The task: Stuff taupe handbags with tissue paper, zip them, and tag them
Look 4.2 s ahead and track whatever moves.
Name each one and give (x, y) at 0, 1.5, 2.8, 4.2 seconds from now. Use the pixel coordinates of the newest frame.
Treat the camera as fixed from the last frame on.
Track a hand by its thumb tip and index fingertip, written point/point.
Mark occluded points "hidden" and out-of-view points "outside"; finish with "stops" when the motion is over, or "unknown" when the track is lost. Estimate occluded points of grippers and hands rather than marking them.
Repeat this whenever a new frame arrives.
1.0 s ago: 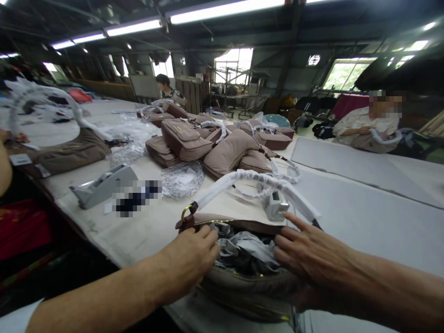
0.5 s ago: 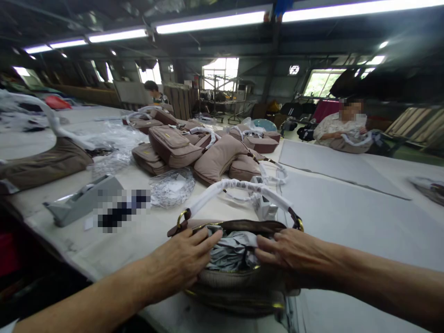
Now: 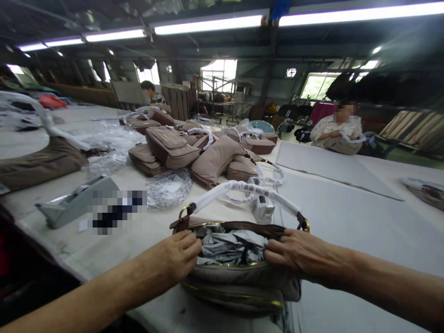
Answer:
taupe handbag with wrapped handle: (237, 268) (230, 279) (223, 284) (229, 278)
crumpled gray tissue paper: (231, 247) (202, 251) (208, 267) (198, 230)
left hand: (192, 260)/(188, 263) (272, 253)/(271, 254) (291, 271)/(287, 277) (236, 256)/(234, 261)
right hand: (283, 260)/(276, 262) (294, 258)/(292, 246) (298, 268)/(290, 255) (272, 287)/(271, 290)

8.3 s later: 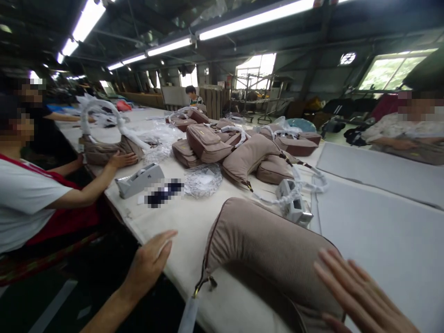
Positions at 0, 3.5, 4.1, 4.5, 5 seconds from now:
taupe handbag with wrapped handle: (274, 252) (245, 148) stops
taupe handbag with wrapped handle: hidden outside (290, 317) (241, 289) (221, 265)
coiled dark strap with white tag: hidden outside (267, 297) (270, 242) (271, 239)
right hand: (317, 320)/(305, 278) outside (258, 326)/(256, 293) (272, 255)/(263, 244) (330, 304)/(326, 299)

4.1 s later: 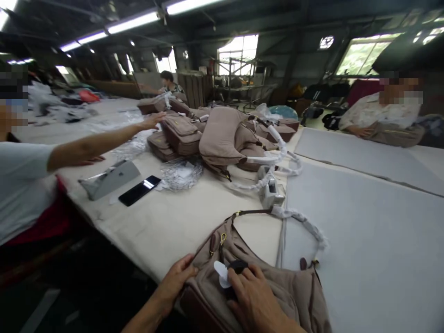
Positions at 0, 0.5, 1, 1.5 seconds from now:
taupe handbag with wrapped handle: (253, 289) (209, 272) (190, 253) (190, 230)
coiled dark strap with white tag: (236, 275) (244, 225) stops
left hand: (200, 265)/(202, 254) (198, 247)/(209, 239) (186, 235)/(195, 237) (263, 248)/(263, 239)
right hand: (229, 300)/(228, 273) (247, 236)/(240, 228) (293, 271)/(290, 267) outside

